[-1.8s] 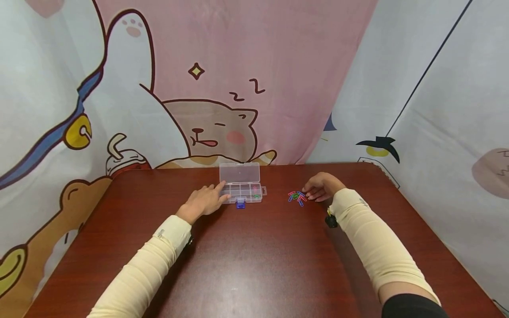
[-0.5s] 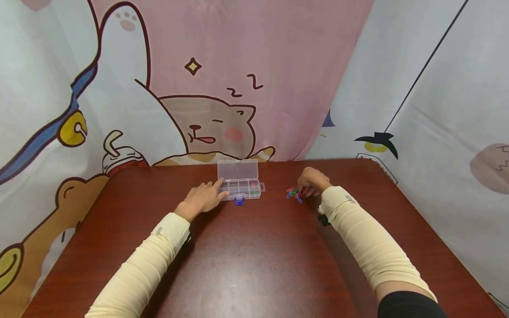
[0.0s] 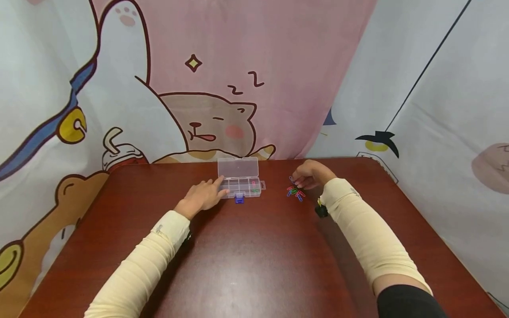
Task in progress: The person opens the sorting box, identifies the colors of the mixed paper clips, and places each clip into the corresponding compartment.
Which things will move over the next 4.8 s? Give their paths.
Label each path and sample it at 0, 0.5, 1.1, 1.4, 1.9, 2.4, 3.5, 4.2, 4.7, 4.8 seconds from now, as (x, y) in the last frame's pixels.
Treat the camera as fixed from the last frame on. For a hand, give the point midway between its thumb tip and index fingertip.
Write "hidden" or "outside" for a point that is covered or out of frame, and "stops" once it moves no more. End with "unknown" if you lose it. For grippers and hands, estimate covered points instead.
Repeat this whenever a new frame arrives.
blue paper clip: (292, 179) (263, 181) (248, 182) (244, 184) stops
right hand: (298, 181) (269, 181) (252, 182) (253, 181) (254, 181) (256, 179) (301, 178) (310, 192) stops

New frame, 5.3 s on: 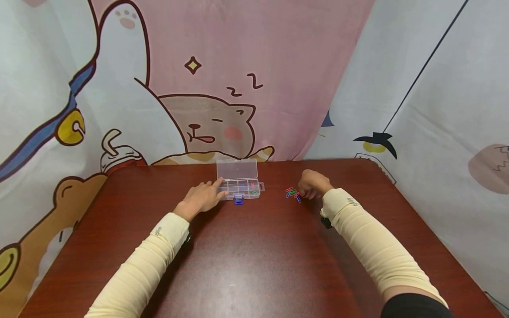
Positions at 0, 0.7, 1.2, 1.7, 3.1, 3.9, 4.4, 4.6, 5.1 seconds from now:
red paper clip: (301, 193) (300, 193) (298, 190) (280, 178) (255, 183) stops
right hand: (310, 195) (310, 195) (308, 191) (287, 179) (263, 180) (267, 175) (296, 173) (305, 177) (309, 184)

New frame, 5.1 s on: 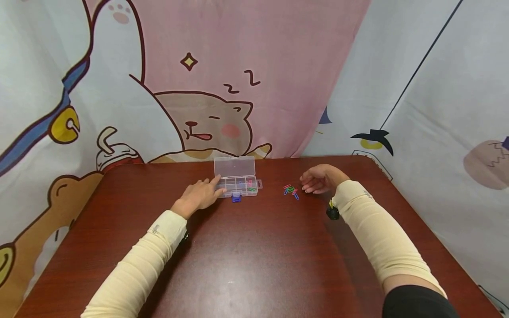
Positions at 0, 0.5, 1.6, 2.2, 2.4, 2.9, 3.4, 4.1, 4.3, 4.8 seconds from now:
red paper clip: (295, 193) (295, 193) (295, 193) (286, 184) (277, 179) (259, 176) (254, 179) stops
right hand: (307, 181) (305, 189) (302, 191) (293, 181) (284, 177) (267, 174) (259, 175) (263, 174) (265, 175) (270, 174)

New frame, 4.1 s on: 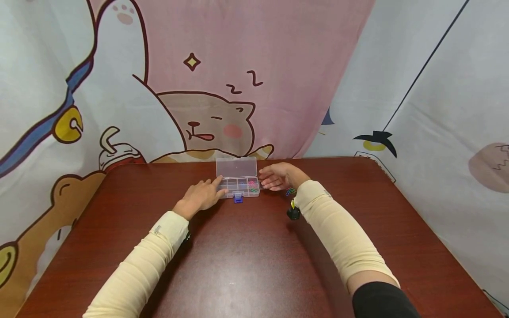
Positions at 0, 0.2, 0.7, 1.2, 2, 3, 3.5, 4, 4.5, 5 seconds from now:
right hand: (265, 175) (267, 176) (272, 175) (286, 175) (299, 185) stops

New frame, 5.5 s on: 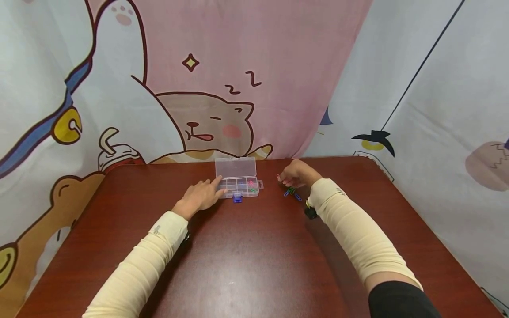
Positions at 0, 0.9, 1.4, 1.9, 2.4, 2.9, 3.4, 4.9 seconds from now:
red paper clip: (279, 178) (255, 180) stops
right hand: (285, 180) (260, 178) (262, 176) (266, 176) (286, 178) (301, 185) (303, 190) (303, 194)

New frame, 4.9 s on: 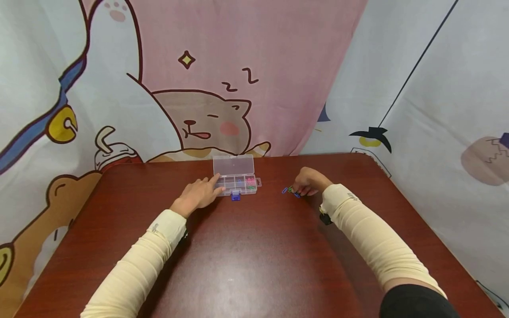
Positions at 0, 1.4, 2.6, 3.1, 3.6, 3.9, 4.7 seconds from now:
green paper clip: (293, 190) (254, 186) stops
right hand: (301, 191) (259, 187) (264, 183) (281, 177) (296, 182) (299, 186) (298, 187)

